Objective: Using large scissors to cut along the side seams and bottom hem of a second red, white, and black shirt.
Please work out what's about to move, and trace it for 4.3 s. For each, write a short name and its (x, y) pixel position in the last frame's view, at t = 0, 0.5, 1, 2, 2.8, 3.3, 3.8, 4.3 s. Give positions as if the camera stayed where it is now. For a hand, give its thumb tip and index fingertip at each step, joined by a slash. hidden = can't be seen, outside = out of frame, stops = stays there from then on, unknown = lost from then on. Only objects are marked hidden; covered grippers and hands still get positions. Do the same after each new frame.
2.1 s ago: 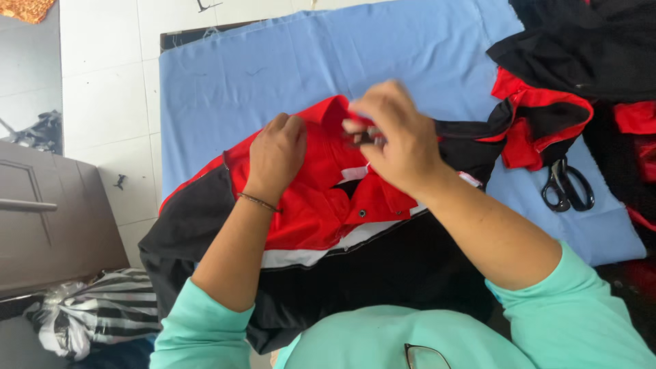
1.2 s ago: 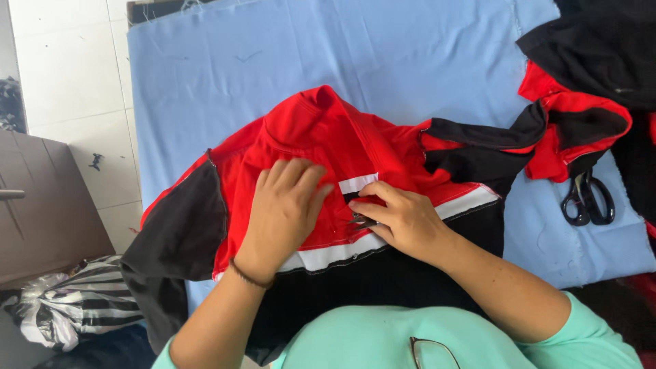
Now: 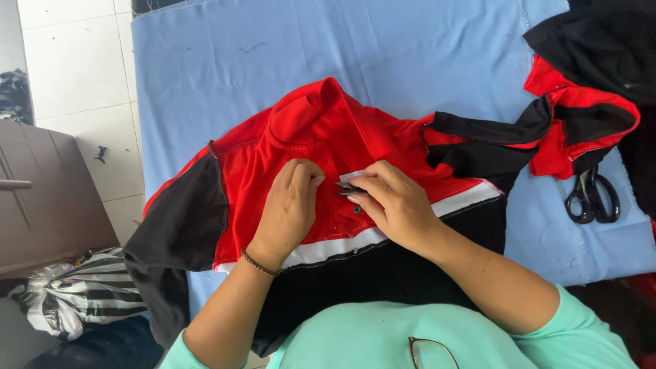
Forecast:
small black thread snips: (351, 189) (348, 191) (352, 185) (329, 157) (350, 171) (331, 154) (330, 154) (334, 169)
left hand: (319, 175)/(320, 178) (325, 178)/(328, 184) (334, 175)/(325, 173) (314, 146)/(314, 144) (326, 146)/(324, 146) (325, 143)/(321, 143) (321, 145)/(319, 144) (318, 141)/(320, 139)
right hand: (351, 196)/(350, 182) (347, 195)/(351, 187) (351, 190)/(352, 183) (332, 161)/(335, 154) (352, 176)/(352, 167) (333, 161)/(336, 152) (330, 161)/(334, 154) (335, 174)/(337, 165)

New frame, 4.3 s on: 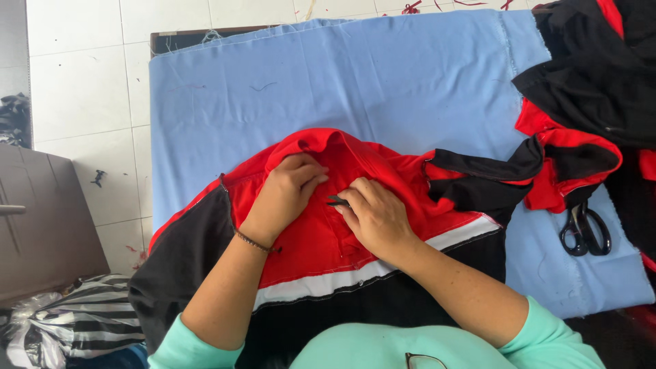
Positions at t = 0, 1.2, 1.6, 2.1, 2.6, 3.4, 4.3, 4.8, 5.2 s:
red, white and black shirt: (338, 248) (337, 248) (334, 250) (336, 253) (342, 256) (347, 258) (335, 262) (335, 251) (336, 250)
small black thread snips: (339, 202) (327, 168) (353, 172) (362, 184) (387, 236) (426, 245) (464, 242) (335, 177) (325, 177)
left hand: (325, 175)/(327, 174) (298, 163)/(298, 157) (314, 181)/(314, 164) (317, 185)/(316, 169) (343, 231)/(347, 223) (302, 213)/(306, 216) (300, 214)/(305, 205) (309, 171)/(306, 178) (307, 170)/(302, 173)
right hand: (340, 206)/(342, 198) (321, 177)/(322, 164) (345, 183)/(346, 178) (346, 195)/(347, 191) (371, 244)/(370, 244) (402, 262)/(406, 267) (430, 240)/(429, 223) (334, 185)/(334, 172) (328, 182)/(329, 172)

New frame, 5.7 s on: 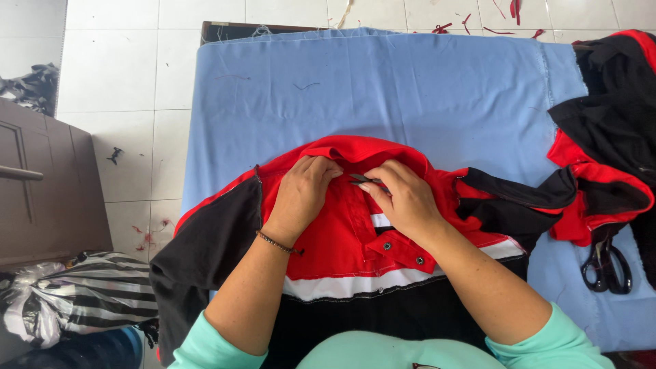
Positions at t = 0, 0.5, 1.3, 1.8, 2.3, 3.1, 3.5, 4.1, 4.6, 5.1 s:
red, white and black shirt: (359, 256) (358, 257) (355, 253) (349, 255) (350, 256) (361, 256) (360, 258) (358, 259) (356, 258) (371, 271)
small black thread snips: (365, 180) (380, 167) (365, 206) (405, 178) (371, 197) (381, 209) (383, 215) (380, 210) (371, 205) (383, 185)
left hand: (339, 170)/(335, 172) (248, 137)/(279, 145) (317, 159)/(324, 169) (315, 154)/(328, 159) (349, 179)/(330, 149) (362, 183)/(341, 157) (354, 179)/(338, 157) (364, 184)/(339, 157) (361, 182)/(338, 158) (362, 232)/(334, 218)
right hand: (364, 186)/(367, 177) (358, 178)/(369, 159) (341, 207)/(337, 186) (388, 173)/(386, 180) (368, 202)/(367, 186) (376, 217)/(380, 198) (372, 220)/(379, 198) (365, 215)/(379, 204) (365, 211)/(373, 204) (366, 194)/(370, 169)

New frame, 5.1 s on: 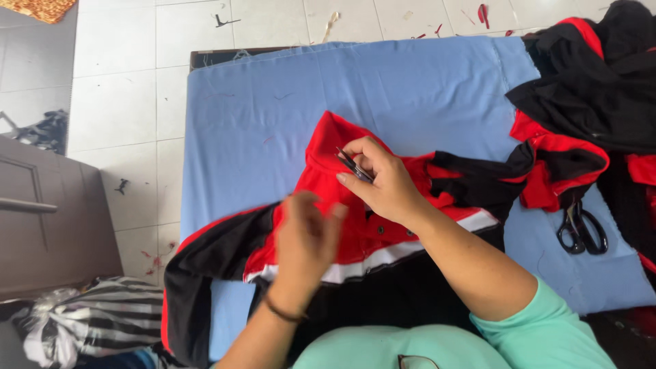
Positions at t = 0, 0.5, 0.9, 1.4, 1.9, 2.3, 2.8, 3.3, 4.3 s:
red, white and black shirt: (354, 246) (408, 312) outside (383, 311) (385, 312) (389, 310) (388, 310) (385, 305) (403, 299)
small black thread snips: (356, 168) (430, 218) outside (529, 276) (413, 294) (440, 272) (411, 286) (413, 284) (453, 259)
left hand: (342, 211)/(316, 202) (356, 277)/(361, 282) (406, 312)/(463, 340) (383, 301)/(389, 271) (392, 304)/(402, 288) (388, 294)/(397, 285) (391, 297)/(398, 287) (390, 304)/(394, 284) (401, 266)/(412, 256)
right hand: (342, 177)/(343, 155) (396, 226)/(392, 205) outside (429, 229)/(416, 203) (392, 290)/(393, 278) (429, 276)/(417, 247) (406, 290)/(411, 280) (391, 294)/(388, 283) (444, 264)/(435, 230)

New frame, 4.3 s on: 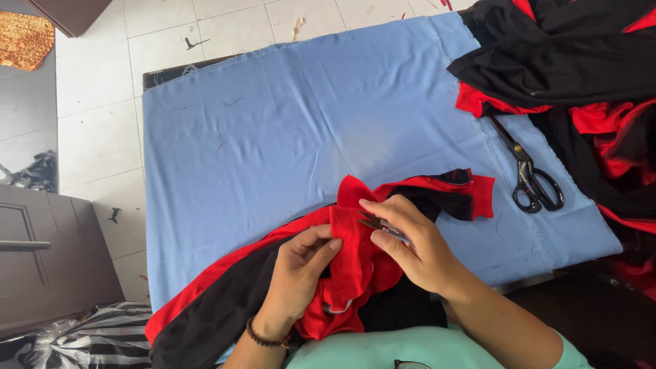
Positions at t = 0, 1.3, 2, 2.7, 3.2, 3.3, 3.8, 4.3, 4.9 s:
small black thread snips: (383, 227) (356, 240) (441, 191) (368, 240) (362, 241) (361, 241) (361, 236) (392, 223) (362, 247)
right hand: (376, 232)/(363, 202) (362, 239)/(362, 236) (420, 186)/(424, 188) (369, 247)/(377, 234) (365, 246)/(372, 237) (365, 244)/(372, 238) (366, 240)/(373, 233) (360, 221)/(364, 231) (369, 238)/(355, 233)

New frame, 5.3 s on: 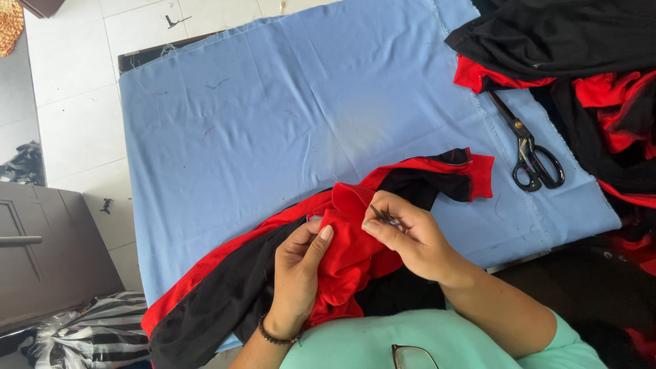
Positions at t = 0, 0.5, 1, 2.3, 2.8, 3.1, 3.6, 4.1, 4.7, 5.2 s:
red, white and black shirt: (338, 261) (336, 261) (334, 264) (327, 263) (349, 249) (345, 197) (339, 124) (342, 129) (339, 131) (339, 137)
small black thread snips: (387, 218) (368, 221) (377, 195) (482, 159) (457, 167) (401, 184) (345, 200) (291, 216) (297, 203) (297, 199)
loose red thread: hidden hidden hidden hidden hidden hidden (211, 286) (239, 295) (235, 304) (169, 338)
left hand: (329, 230)/(342, 223) (319, 226)/(331, 220) (341, 249)/(336, 231) (304, 241)/(305, 211) (314, 282)/(295, 232) (258, 339)/(258, 327) (231, 287)/(200, 285) (229, 284)/(229, 289) (222, 279)/(221, 280) (119, 368)/outside
right hand: (370, 222)/(373, 235) (344, 232)/(355, 220) (342, 200)/(352, 188) (458, 150)/(451, 165) (405, 180)/(412, 148) unknown

